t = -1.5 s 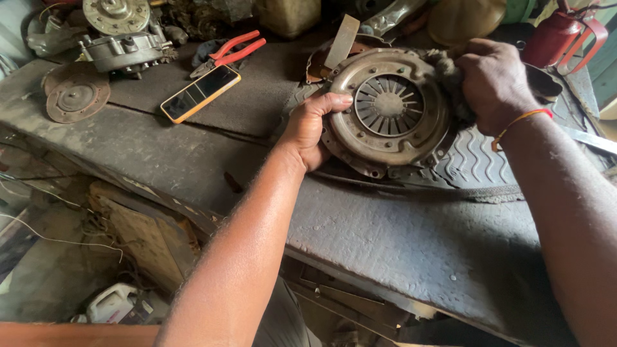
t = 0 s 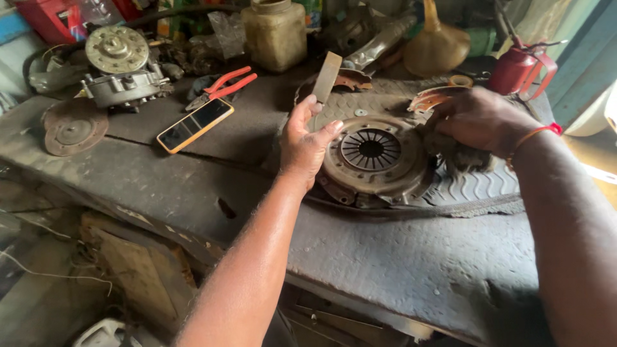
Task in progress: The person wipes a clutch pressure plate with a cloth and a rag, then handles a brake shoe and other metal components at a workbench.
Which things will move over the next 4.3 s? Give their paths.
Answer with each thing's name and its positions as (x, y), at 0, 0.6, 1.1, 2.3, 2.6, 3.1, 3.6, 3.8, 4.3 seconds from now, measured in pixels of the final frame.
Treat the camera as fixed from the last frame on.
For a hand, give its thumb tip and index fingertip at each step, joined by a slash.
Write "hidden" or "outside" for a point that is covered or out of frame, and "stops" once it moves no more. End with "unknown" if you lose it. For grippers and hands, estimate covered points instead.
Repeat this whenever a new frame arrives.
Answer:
dirty grey rag: (453, 149) (477, 126) (436, 176) (434, 173) (432, 173) (432, 172) (437, 177) (427, 170) (440, 178)
left hand: (336, 124)/(315, 99) (344, 137)/(330, 117) (346, 140)/(334, 120) (346, 138)/(343, 121) stops
right hand: (447, 117)/(441, 116) (476, 107)/(467, 99) (434, 157)/(428, 151) (425, 150)/(431, 142) (422, 155)/(423, 147) (428, 151)/(425, 135) (430, 158)/(426, 150) (422, 146)/(424, 139) (427, 159)/(427, 154)

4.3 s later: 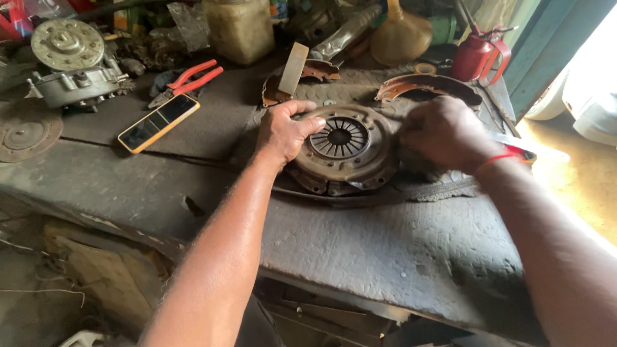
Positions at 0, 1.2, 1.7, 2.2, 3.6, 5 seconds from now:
dirty grey rag: (415, 159) (372, 136) (373, 136) (367, 147) hidden (357, 113)
left hand: (322, 124)/(315, 108) (326, 125)/(318, 110) (327, 124)/(318, 109) (320, 115)/(320, 110) (311, 118)/(313, 110) (311, 115)/(313, 105)
right hand: (402, 141)/(401, 136) (379, 125)/(366, 118) (386, 126)/(368, 121) (372, 127)/(364, 119) (346, 152)/(323, 150) (364, 75)/(355, 68)

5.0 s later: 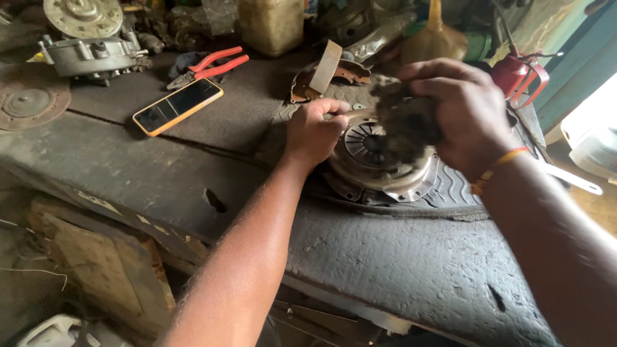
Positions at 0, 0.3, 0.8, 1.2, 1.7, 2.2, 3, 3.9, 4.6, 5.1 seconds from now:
round metal clutch pressure plate: (374, 154) (382, 183) (374, 153) (365, 153) (369, 154) (367, 154) (372, 155) (368, 151) (371, 146) (370, 144)
dirty grey rag: (405, 120) (387, 145) (488, 96) (393, 155) (401, 152) (428, 162) (428, 148) (430, 179) (430, 168) (427, 163)
left hand: (345, 115)/(346, 105) (361, 146)/(368, 128) (342, 110)/(344, 106) (330, 109)/(327, 103) (333, 110)/(330, 104) (333, 111)/(330, 106) (342, 129)/(341, 113) (340, 129)/(337, 110) stops
right hand: (420, 81)/(412, 72) (394, 102)/(383, 97) (497, 55)/(483, 54) (391, 151)/(387, 138) (407, 147)/(397, 136) (414, 127)/(411, 118) (431, 131)/(427, 124) (451, 155)/(451, 151) (448, 147)/(452, 144) (445, 148)/(446, 145)

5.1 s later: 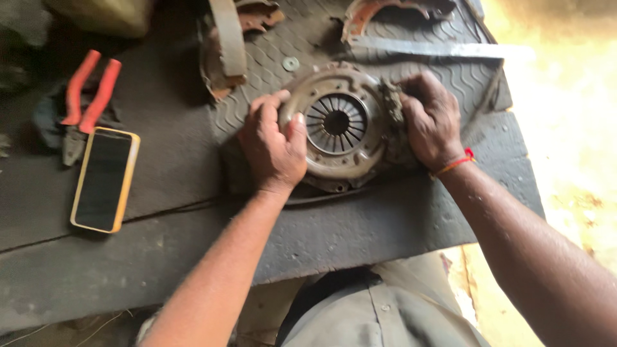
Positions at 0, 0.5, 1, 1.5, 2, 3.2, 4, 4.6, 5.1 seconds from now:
round metal clutch pressure plate: (335, 126) (336, 126) (337, 126) (340, 129) (341, 133) (347, 129) (346, 131) (350, 135) (339, 128)
dirty grey rag: (391, 114) (393, 115) (397, 118) (401, 123) (404, 124) (418, 128) (417, 132) (423, 24) (389, 127)
left hand: (298, 119)/(285, 97) (298, 118)/(284, 98) (301, 114)/(286, 93) (304, 116)/(287, 94) (302, 118)/(286, 97) (308, 110)/(285, 99) (314, 109)/(284, 94) (308, 115)/(285, 96) (299, 113)/(285, 92)
right hand: (405, 96)/(403, 85) (404, 95)/(402, 84) (407, 95)/(401, 84) (414, 98)/(408, 86) (415, 101)/(407, 87) (431, 113)/(417, 86) (426, 111)/(412, 92) (427, 14)/outside (412, 130)/(386, 124)

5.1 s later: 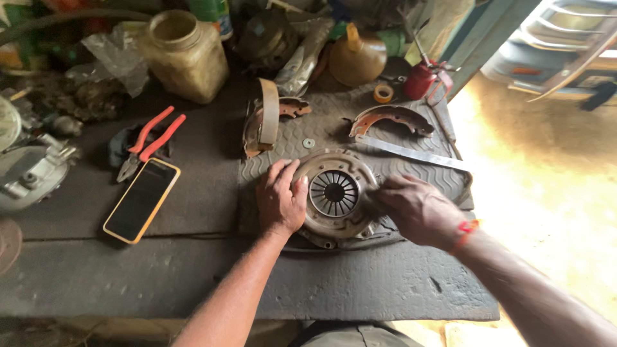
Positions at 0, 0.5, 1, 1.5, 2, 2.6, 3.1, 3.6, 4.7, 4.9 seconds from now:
round metal clutch pressure plate: (334, 197) (338, 203) (350, 203) stops
dirty grey rag: (371, 202) (361, 168) (446, 192) (385, 167) (411, 170) (388, 134) (329, 164) (329, 226) (364, 225) (383, 195)
left hand: (305, 180)/(298, 163) (310, 181)/(302, 166) (465, 215)/(459, 182) (396, 180)/(389, 161) (423, 161)/(411, 164) (395, 127)/(396, 133) (320, 166)/(319, 155) (329, 243)/(327, 236) (355, 240)/(365, 223) (372, 188)/(375, 191)
right hand: (389, 208)/(369, 199) (367, 183)/(362, 179) (494, 182)/(431, 188) (454, 249)/(450, 225) (453, 243)/(449, 223) (436, 238)/(427, 230) (438, 251)/(434, 239) (434, 249)/(430, 240) stops

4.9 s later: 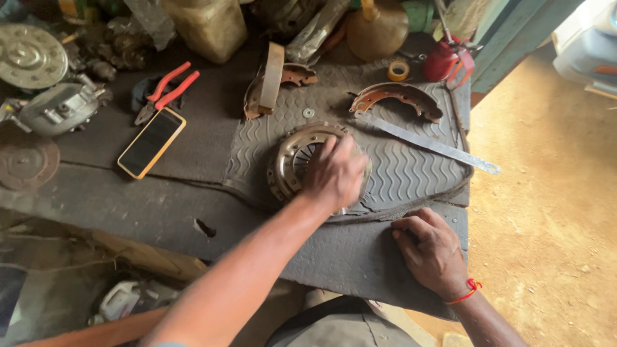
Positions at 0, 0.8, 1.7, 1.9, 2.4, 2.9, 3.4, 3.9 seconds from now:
dirty grey rag: (362, 172) (391, 206) (363, 192) (359, 198) (357, 202) (380, 158) (339, 101) (320, 102)
left hand: (353, 162)/(356, 167) (390, 232)/(373, 184) (314, 218)/(321, 148) (313, 219)/(320, 149) (319, 219)/(319, 146) (307, 216)/(284, 134) (303, 215)/(267, 147) (306, 214)/(265, 144)
right hand: (398, 232)/(397, 226) (390, 215)/(403, 188) (361, 193)/(372, 189) (368, 184)/(368, 176) (360, 198)/(360, 189) (382, 173)/(377, 160) (343, 116)/(336, 93) (308, 134)/(297, 122)

